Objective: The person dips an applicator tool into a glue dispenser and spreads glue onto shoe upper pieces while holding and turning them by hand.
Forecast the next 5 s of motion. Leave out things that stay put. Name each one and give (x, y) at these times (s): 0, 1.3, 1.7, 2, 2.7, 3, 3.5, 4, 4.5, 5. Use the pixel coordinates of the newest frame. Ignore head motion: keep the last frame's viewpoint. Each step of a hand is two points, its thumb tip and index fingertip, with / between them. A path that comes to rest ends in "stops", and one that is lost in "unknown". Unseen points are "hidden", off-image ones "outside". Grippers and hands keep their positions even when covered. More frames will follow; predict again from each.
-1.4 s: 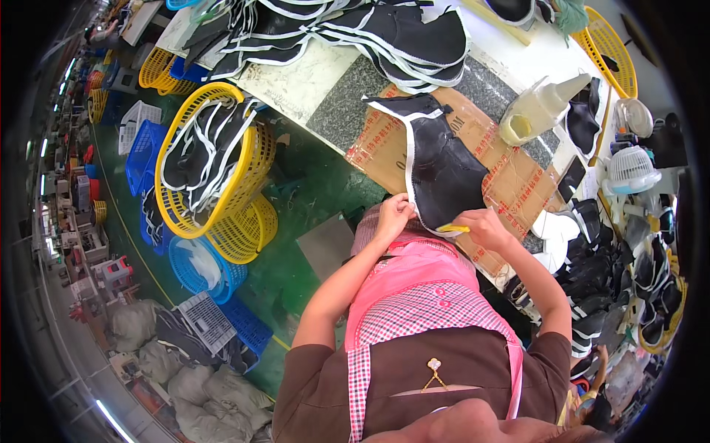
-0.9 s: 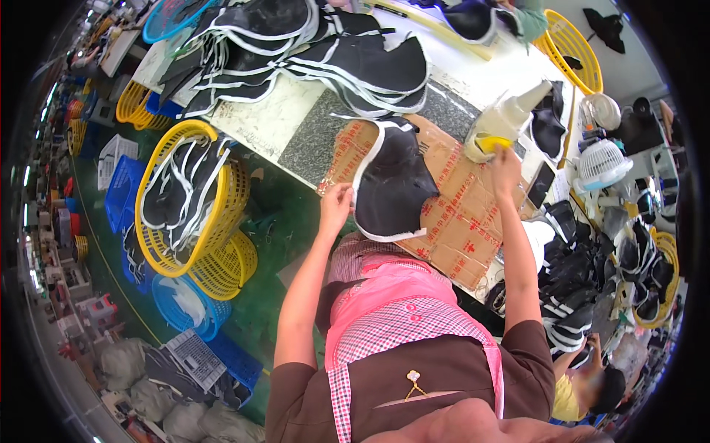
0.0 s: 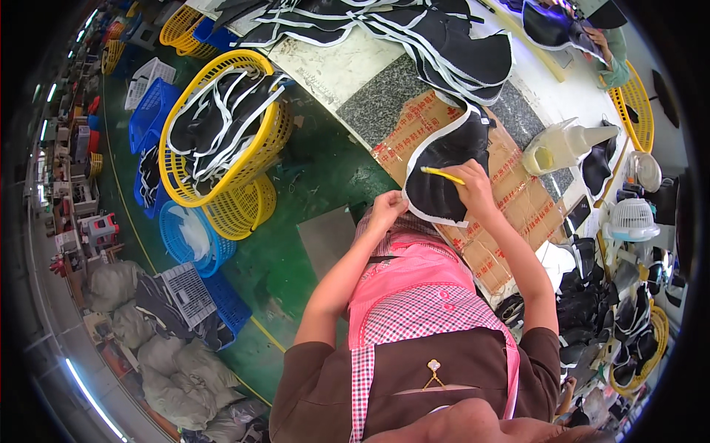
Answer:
yellow glue brush: (443, 174) (505, 178) (551, 166) (557, 172) (433, 165) (409, 168) (422, 179) (463, 177) (442, 181) (478, 168)
black shoe upper with white trim: (449, 161) (445, 155) (432, 139) (437, 135) (426, 142) (428, 143) (425, 147) (432, 154) stops
left hand: (406, 202)/(408, 199) (396, 163)/(398, 158) (376, 133)/(372, 120) (430, 181)/(432, 165) (419, 202)/(421, 192) (418, 203)/(418, 197) (416, 214)/(418, 202) (415, 216)/(419, 202) (415, 213)/(416, 204) (419, 194)/(423, 189)
right hand: (452, 185)/(444, 180) (502, 187)/(501, 183) (554, 171)/(558, 172) (561, 174)/(559, 179) (441, 163)/(438, 159) (421, 164)/(416, 163) (433, 176)/(428, 174) (476, 178)/(471, 173) (455, 187)/(448, 181) (478, 176)/(477, 172)

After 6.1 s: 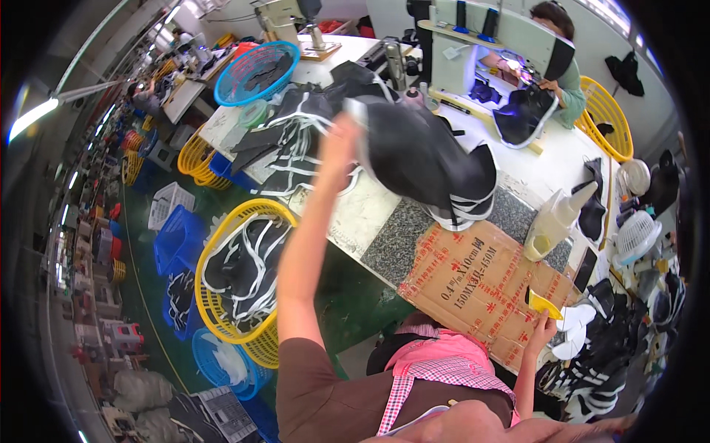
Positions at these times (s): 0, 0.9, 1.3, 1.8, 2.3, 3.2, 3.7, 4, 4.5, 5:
yellow glue brush: (543, 303) (548, 240) (548, 240) (548, 240) (547, 241) (516, 252) (552, 242) (486, 264) (474, 272) (487, 262)
black shoe upper with white trim: (410, 153) (339, 110) stops
black shoe upper with white trim: (475, 172) (475, 172) (460, 167) (501, 305) (496, 306) (500, 302) (496, 300) (491, 299) (500, 299) (489, 300)
left hand: (352, 119)/(360, 123) (418, 293)/(419, 296) (403, 309)/(408, 312) (471, 316)/(480, 303) (444, 295)/(471, 276) (479, 282)/(489, 276) (460, 306)/(453, 295) (462, 285)/(461, 281) (458, 289)/(458, 286) (458, 291)/(459, 287)
right hand: (548, 310)/(540, 313) (500, 221)/(505, 220) (472, 172)/(476, 173) (529, 334)/(530, 333) (548, 245)/(555, 239) (516, 254)/(517, 250) (554, 242)/(552, 243) (485, 265)/(485, 264) (477, 276)/(473, 270) (491, 261)/(490, 260)

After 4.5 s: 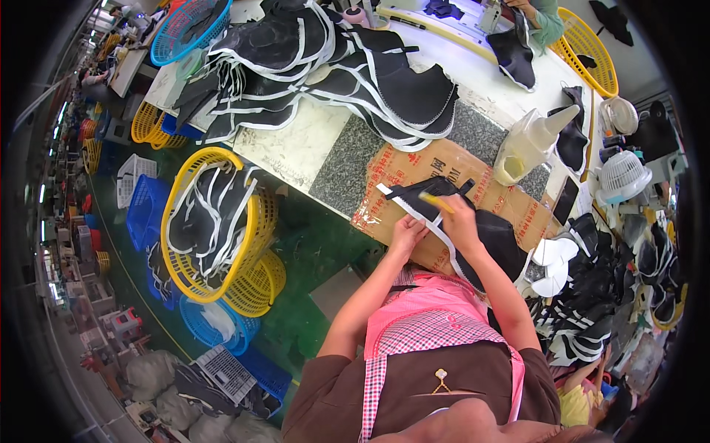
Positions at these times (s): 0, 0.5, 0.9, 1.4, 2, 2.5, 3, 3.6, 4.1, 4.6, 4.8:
yellow glue brush: (437, 202) (451, 189) (484, 199) (530, 181) (449, 218) (464, 209) (462, 244) (531, 174) (428, 220) (455, 224) (437, 210)
black shoe upper with white trim: (472, 230) (460, 231) (464, 233) (465, 231) (453, 228) (454, 230) (451, 229) (443, 219) (435, 226) (436, 222) (430, 221)
left hand: (423, 219)/(423, 215) (424, 221)/(425, 217) (421, 221)/(421, 216) (414, 212)/(416, 212) (411, 211)/(413, 210) (412, 211)/(414, 210) (409, 210)/(409, 207) (402, 214)/(400, 206) (421, 244)/(416, 233) (419, 241)/(412, 227) (419, 242)/(411, 226)
right hand: (442, 205)/(437, 199) (458, 189)/(457, 187) (489, 200)/(488, 197) (532, 177)/(528, 182) (455, 218)/(452, 216) (468, 212)/(464, 206) (466, 249)/(462, 241) (536, 171)/(533, 175) (440, 207)/(434, 203) (467, 222)/(462, 218) (444, 212)/(441, 206)

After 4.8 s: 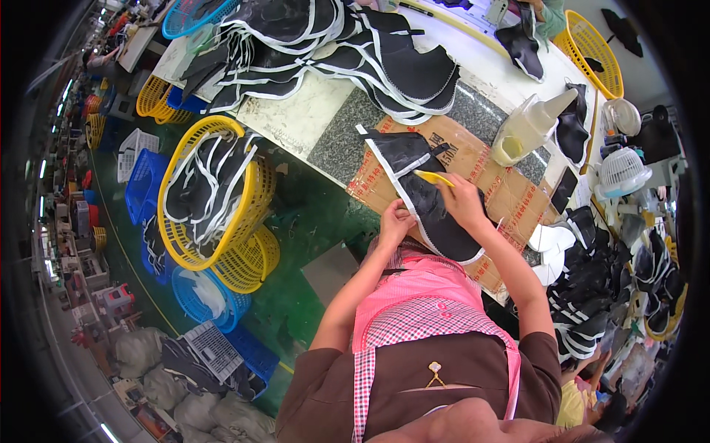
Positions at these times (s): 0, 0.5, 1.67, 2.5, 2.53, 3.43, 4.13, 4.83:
yellow glue brush: (434, 178) (491, 143) (467, 172) (446, 218) (451, 222) (435, 196) (439, 244) (533, 158)
black shoe upper with white trim: (427, 197) (429, 185) (426, 186) (427, 192) (427, 191) (431, 183) (436, 185) (425, 182)
left hand: (414, 217)/(408, 201) (406, 201)/(397, 179) (433, 245)/(442, 227) (415, 238)/(423, 231) (413, 239)/(419, 232) (416, 241)/(415, 237) (399, 222)/(400, 219) (384, 222)/(376, 208)
right hand: (442, 184)/(439, 178) (495, 145)/(494, 150) (470, 174)/(469, 173) (454, 207)/(449, 203) (458, 210)/(454, 207) (448, 191)/(447, 192) (452, 237)/(440, 235) (537, 158)/(531, 158)

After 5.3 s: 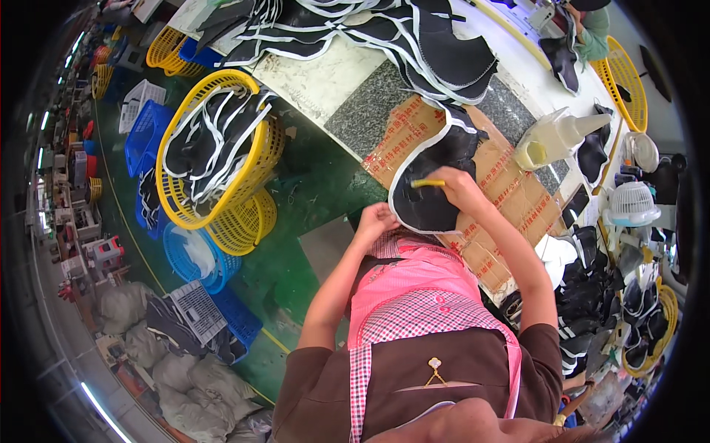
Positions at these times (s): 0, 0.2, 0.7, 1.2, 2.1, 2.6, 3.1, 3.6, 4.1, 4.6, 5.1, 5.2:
yellow glue brush: (428, 183) (445, 205) (431, 194) (477, 191) (461, 170) (537, 211) (551, 201) (542, 157) (529, 162) stops
black shoe upper with white trim: (438, 168) (440, 170) (439, 162) (441, 167) (434, 161) (434, 123) outside stops
black shoe upper with white trim: (448, 51) (448, 51) (448, 51) (448, 51) (448, 51) (448, 51) (448, 51) (452, 41) (451, 180) (460, 192) (466, 197) (467, 199)
left hand: (396, 216)/(398, 210) (391, 197)/(394, 193) (388, 179)/(393, 174) (387, 176)/(391, 171) (399, 146)/(398, 131) (429, 70)/(439, 55) (373, 18)/outside (437, 61)/(442, 57) (436, 234)/(450, 228) (419, 177)/(463, 170) (445, 171)/(465, 167) (446, 172)/(466, 168)
right hand: (441, 186)/(434, 183) (452, 205)/(443, 202) (446, 191)/(438, 189) (486, 191)/(476, 186) (470, 174)/(466, 170) (537, 219)/(531, 219) (551, 209)/(544, 208) (546, 177)/(544, 182) (517, 198)/(491, 194) (504, 220)/(507, 208) (523, 181)/(534, 171) (525, 173)/(534, 161)

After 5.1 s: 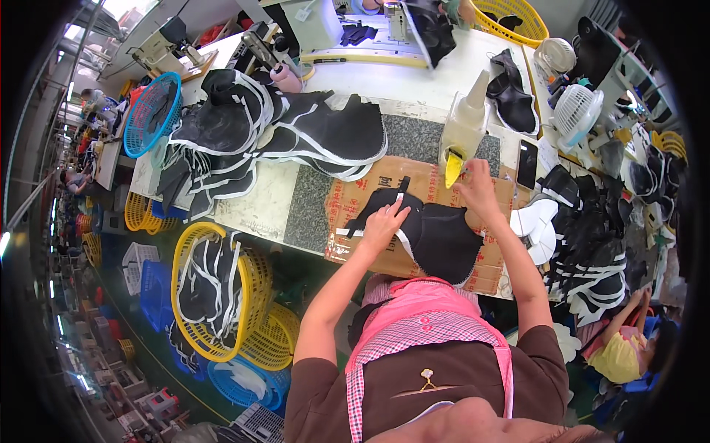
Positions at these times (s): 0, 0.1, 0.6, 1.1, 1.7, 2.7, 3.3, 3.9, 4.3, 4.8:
yellow glue brush: (453, 168) (451, 170) (420, 169) (445, 155) (401, 189) (383, 206) (440, 164) (413, 190) (385, 213) (379, 190)
left hand: (394, 222)/(408, 208) (396, 222)/(409, 209) (400, 221)/(411, 210) (396, 224)/(406, 207) (386, 226)/(389, 228) (382, 227)/(382, 223) (374, 225)/(373, 218) (389, 229)/(385, 217) (391, 234)/(385, 217) (393, 235)/(384, 213)
right hand: (462, 185)/(465, 170) (458, 177)/(458, 162) (430, 166)/(430, 168) (450, 161)/(447, 156) (414, 183)/(412, 182) (393, 196)/(391, 194) (444, 166)/(445, 164) (424, 184)/(429, 188) (392, 206)/(395, 208) (386, 187)/(385, 185)

